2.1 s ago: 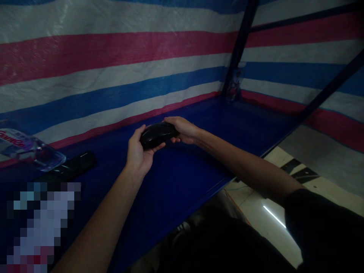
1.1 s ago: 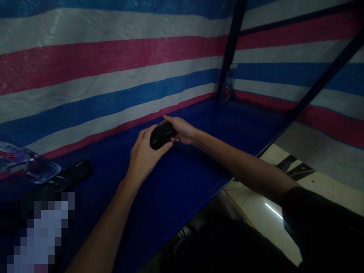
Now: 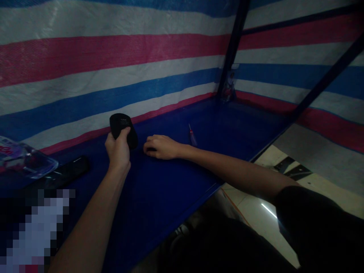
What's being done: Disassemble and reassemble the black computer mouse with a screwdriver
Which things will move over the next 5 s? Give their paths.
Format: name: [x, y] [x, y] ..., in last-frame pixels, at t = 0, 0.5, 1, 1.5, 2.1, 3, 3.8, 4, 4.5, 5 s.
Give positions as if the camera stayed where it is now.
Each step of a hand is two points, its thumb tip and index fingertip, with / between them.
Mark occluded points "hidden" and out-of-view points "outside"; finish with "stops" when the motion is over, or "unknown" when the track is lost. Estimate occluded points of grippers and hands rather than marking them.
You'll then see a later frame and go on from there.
black mouse body (base): [123, 129] [125, 130] [125, 131] [127, 132] [140, 137] [149, 136] [154, 137] [155, 137] stops
left hand: [129, 127]/[125, 127] [130, 128]/[126, 128] [127, 128]/[123, 129] [123, 127]/[122, 129] [139, 134]/[133, 130] [148, 136]/[145, 132] [150, 136]/[150, 133] [151, 136]/[150, 134] stops
right hand: [148, 153]/[145, 154] [145, 146]/[141, 147] [143, 151]/[141, 152] [145, 153]/[145, 152] [159, 152]/[158, 152] [162, 145]/[160, 147] [167, 129]/[166, 129] stops

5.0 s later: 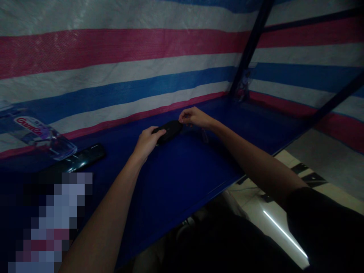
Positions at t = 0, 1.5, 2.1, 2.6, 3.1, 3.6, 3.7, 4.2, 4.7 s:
black mouse body (base): [169, 130] [169, 130] [174, 133] [175, 133] [180, 136] stops
small clear-handled screwdriver: [204, 135] [204, 132] [195, 101] [193, 101] [189, 104] [194, 104] stops
left hand: [166, 130]/[164, 129] [166, 130]/[164, 130] [171, 132]/[169, 131] [172, 133]/[170, 132] [178, 134]/[176, 135] stops
right hand: [180, 122]/[179, 122] [209, 129]/[199, 133] [187, 108]/[190, 102] [184, 109]/[190, 103] [189, 96]/[181, 101] [192, 91]/[186, 102] [189, 93]/[189, 101] [192, 91]/[186, 98] [190, 92]/[186, 102]

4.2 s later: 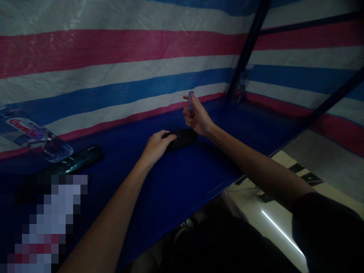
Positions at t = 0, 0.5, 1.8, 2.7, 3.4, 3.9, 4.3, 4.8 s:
small clear-handled screwdriver: [192, 106] [190, 106] [199, 106] [198, 105] [198, 105] [189, 107] [192, 107] [194, 107]
left hand: [175, 135]/[174, 135] [175, 134]/[174, 135] [179, 136]/[170, 128] [187, 143]/[179, 130] [189, 144]/[182, 132] stops
right hand: [190, 92]/[184, 100] [188, 93]/[184, 103] [198, 94]/[195, 100] [200, 85]/[194, 108] [199, 86]/[192, 96] [191, 91]/[188, 104] [192, 91]/[188, 105] [196, 90]/[187, 106]

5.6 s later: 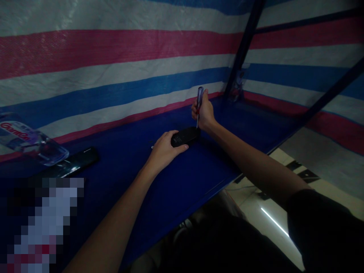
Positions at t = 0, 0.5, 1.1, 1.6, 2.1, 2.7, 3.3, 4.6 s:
black mouse body (base): [184, 136] [173, 135] [163, 137] [168, 140] [166, 138] [170, 140] [169, 143] [169, 143]
black mouse top shell: hidden hidden [164, 134] [169, 136] [168, 132] [195, 122] [200, 120] [200, 120]
small clear-handled screwdriver: [199, 102] [196, 121] hidden hidden hidden [188, 126] hidden hidden
green and brown mouse circuit board: hidden hidden hidden hidden hidden [169, 140] [163, 135] [166, 130]
left hand: [187, 145]/[180, 132] [172, 131]/[169, 136] [153, 122]/[161, 133] [165, 126]/[163, 124] [170, 148]/[165, 122] [164, 142]/[163, 134] [160, 125]/[159, 125] [164, 129]/[156, 126]
right hand: [208, 85]/[196, 104] [193, 100]/[191, 114] [179, 113]/[179, 114] [164, 147]/[158, 133] [167, 141]/[161, 126] [190, 117]/[195, 111] [164, 134]/[162, 133] [166, 130]/[169, 134]

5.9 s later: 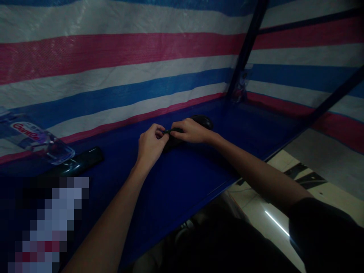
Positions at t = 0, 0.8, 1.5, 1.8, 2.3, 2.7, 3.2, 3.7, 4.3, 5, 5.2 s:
green and brown mouse circuit board: [169, 132] [171, 129] [171, 128] [175, 127] [172, 127] [172, 124] [170, 122] [169, 127] [173, 127] stops
left hand: [167, 134]/[166, 131] [170, 131]/[168, 125] [164, 122]/[165, 133] [175, 132]/[170, 118] [172, 127]/[167, 124] [173, 129]/[170, 123] [172, 128]/[166, 114] [169, 124]/[167, 126] [173, 132]/[173, 124] [174, 131]/[169, 123] [170, 126]/[168, 130]
right hand: [171, 133]/[173, 136] [171, 127]/[173, 131] [169, 124]/[170, 127] [173, 123]/[172, 123] [170, 118]/[174, 128] [173, 110]/[174, 125] [174, 118]/[176, 117] [169, 121]/[172, 125] [173, 114]/[173, 123] [173, 114]/[174, 126] [172, 113]/[168, 122]

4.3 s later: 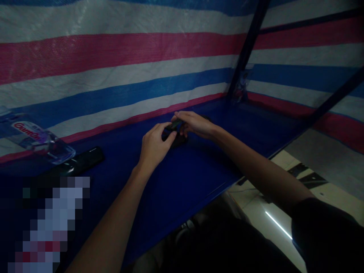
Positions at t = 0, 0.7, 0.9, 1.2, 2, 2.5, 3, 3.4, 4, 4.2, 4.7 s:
green and brown mouse circuit board: [174, 127] [175, 125] [174, 127] [172, 128] [170, 130] [169, 133] [169, 139] [168, 140] [168, 140] [169, 140] [171, 139]
left hand: [174, 132]/[173, 124] [174, 131]/[170, 123] [170, 126]/[169, 130] [168, 126]/[165, 135] [166, 123]/[167, 130] [162, 124]/[163, 133] [141, 121]/[146, 123] [144, 122]/[149, 125] [157, 135]/[158, 131] [158, 138]/[161, 132] [160, 142]/[163, 133]
right hand: [173, 114]/[173, 123] [174, 114]/[174, 126] [173, 113]/[169, 122] [169, 138]/[165, 127] [167, 126]/[171, 131] [167, 139]/[165, 131] [167, 144]/[164, 138] [167, 145]/[164, 140] [168, 144]/[164, 140] [168, 145]/[166, 141] [169, 137]/[168, 132]

